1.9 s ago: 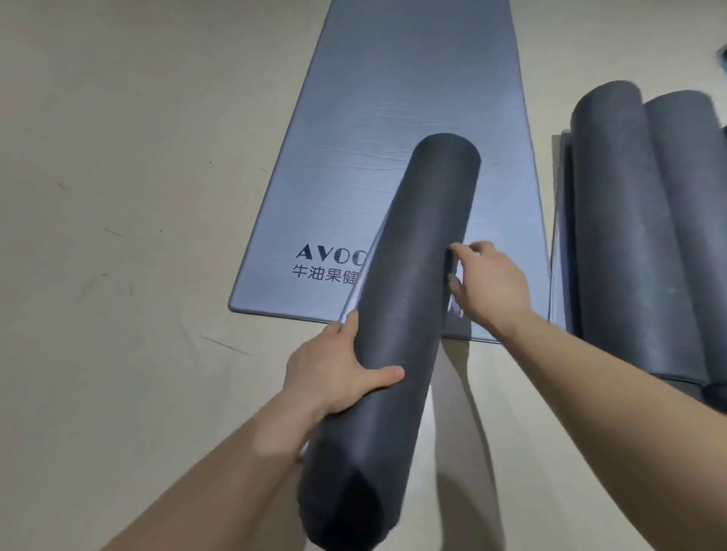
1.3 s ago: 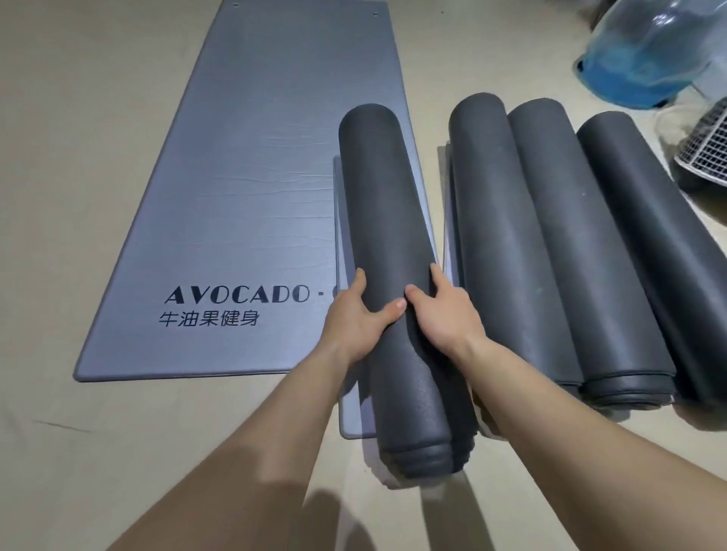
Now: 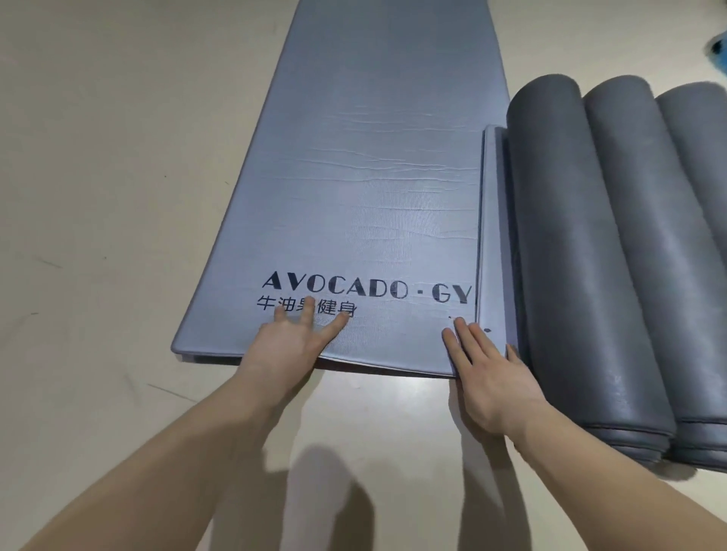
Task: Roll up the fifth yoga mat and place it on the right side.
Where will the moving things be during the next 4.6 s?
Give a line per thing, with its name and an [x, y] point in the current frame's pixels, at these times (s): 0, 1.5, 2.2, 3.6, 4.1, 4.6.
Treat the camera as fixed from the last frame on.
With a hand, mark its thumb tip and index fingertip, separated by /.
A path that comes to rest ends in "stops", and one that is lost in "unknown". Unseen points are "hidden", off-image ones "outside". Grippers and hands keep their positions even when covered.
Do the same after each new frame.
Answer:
blue-gray yoga mat with dark underside: [369, 170] [293, 274] [293, 320] [291, 319] [291, 320] [297, 305]
left hand: [295, 337]/[344, 309] [170, 437]/[144, 439] outside/[174, 535] outside/[222, 479] [198, 508]/[203, 440] [224, 516]/[208, 409]
right hand: [474, 368]/[453, 324] [360, 405]/[365, 407] outside/[355, 488] outside/[361, 457] [364, 543]/[356, 437] [350, 473]/[344, 373]

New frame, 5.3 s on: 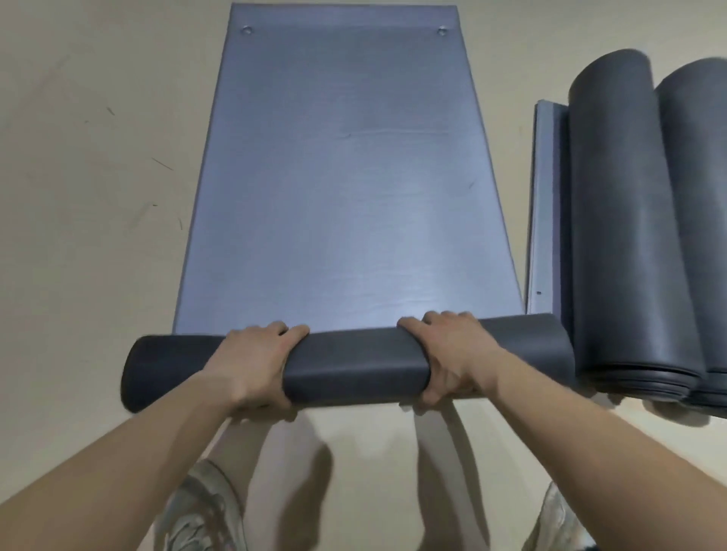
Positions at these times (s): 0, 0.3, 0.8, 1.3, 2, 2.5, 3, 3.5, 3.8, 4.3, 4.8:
blue-gray yoga mat with dark underside: [352, 261] [342, 275] [337, 261] [333, 240] [343, 285] [341, 252] [339, 240] [345, 301] [346, 284] [343, 291] [337, 309]
left hand: [297, 415]/[308, 341] [296, 422]/[298, 328] [296, 375]/[289, 304] [307, 328]/[293, 262] [289, 377]/[300, 305] [293, 333]/[277, 248] [277, 313]/[279, 239] [284, 374]/[288, 294] [291, 375]/[277, 280] [281, 361]/[288, 282] [268, 360]/[274, 293]
right hand: [415, 405]/[402, 323] [420, 402]/[399, 328] [411, 378]/[411, 302] [413, 355]/[408, 257] [396, 395]/[392, 301] [395, 352]/[399, 266] [387, 314]/[386, 227] [388, 393]/[391, 295] [387, 352]/[388, 269] [393, 356]/[396, 283] [378, 376]/[392, 293]

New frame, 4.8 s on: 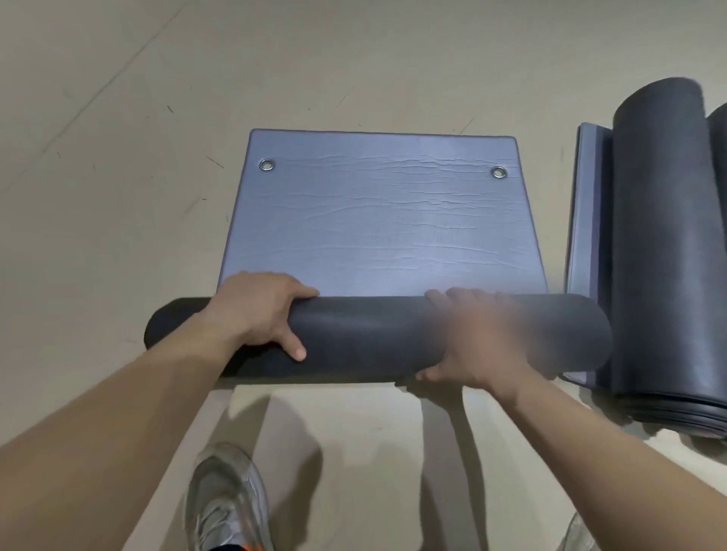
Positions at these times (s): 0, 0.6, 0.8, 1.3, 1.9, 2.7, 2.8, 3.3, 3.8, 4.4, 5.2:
blue-gray yoga mat with dark underside: [378, 312] [373, 261] [379, 288] [380, 286] [377, 246] [370, 283] [369, 274] [371, 267] [375, 270] [369, 272] [377, 269]
left hand: [310, 355]/[317, 291] [325, 327]/[311, 240] [322, 353]/[314, 281] [339, 355]/[331, 251] [343, 287]/[340, 208] [337, 282]/[309, 232] [327, 264]/[304, 233] [256, 241]/[150, 248] [201, 249]/[146, 287] [201, 267]/[160, 286] [336, 300]/[318, 236]
right hand: [415, 381]/[431, 301] [431, 320]/[434, 242] [442, 347]/[431, 264] [426, 336]/[429, 244] [424, 308]/[417, 211] [409, 311]/[394, 234] [403, 289]/[401, 225] [503, 222]/[584, 219] [524, 234]/[580, 244] [512, 250]/[564, 249] [424, 303]/[440, 229]

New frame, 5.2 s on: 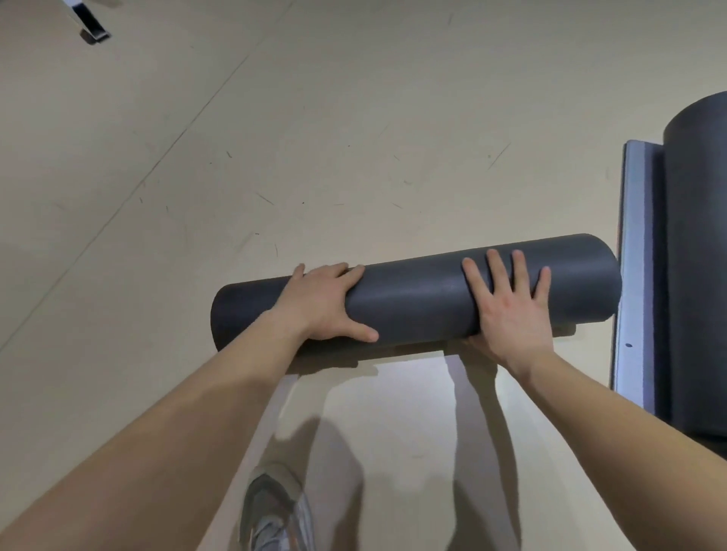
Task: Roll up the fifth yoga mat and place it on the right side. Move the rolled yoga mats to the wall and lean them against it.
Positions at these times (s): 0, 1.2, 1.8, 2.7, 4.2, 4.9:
blue-gray yoga mat with dark underside: [415, 299] [614, 227] hidden hidden hidden hidden
left hand: [376, 329]/[358, 268] [502, 311]/[467, 328] unknown
right hand: [462, 331]/[475, 259] [513, 293]/[526, 280] unknown

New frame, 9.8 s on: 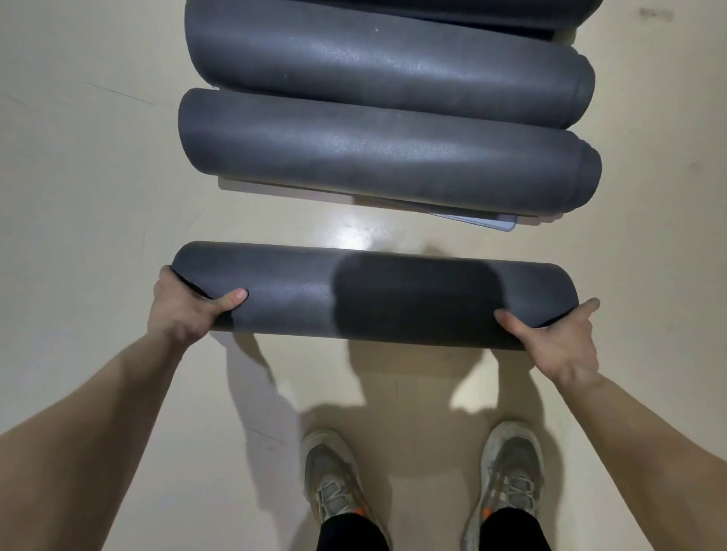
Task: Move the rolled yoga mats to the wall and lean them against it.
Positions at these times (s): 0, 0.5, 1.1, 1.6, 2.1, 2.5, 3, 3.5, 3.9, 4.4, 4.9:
dark gray rolled yoga mat: [375, 295] [351, 287] [334, 329] hidden hidden hidden hidden hidden outside outside outside
left hand: [249, 289]/[190, 274] [268, 295]/[229, 333] [306, 306]/[294, 326] unknown
right hand: [492, 314]/[575, 301] [382, 326]/[358, 249] [331, 363]/[342, 293] unknown

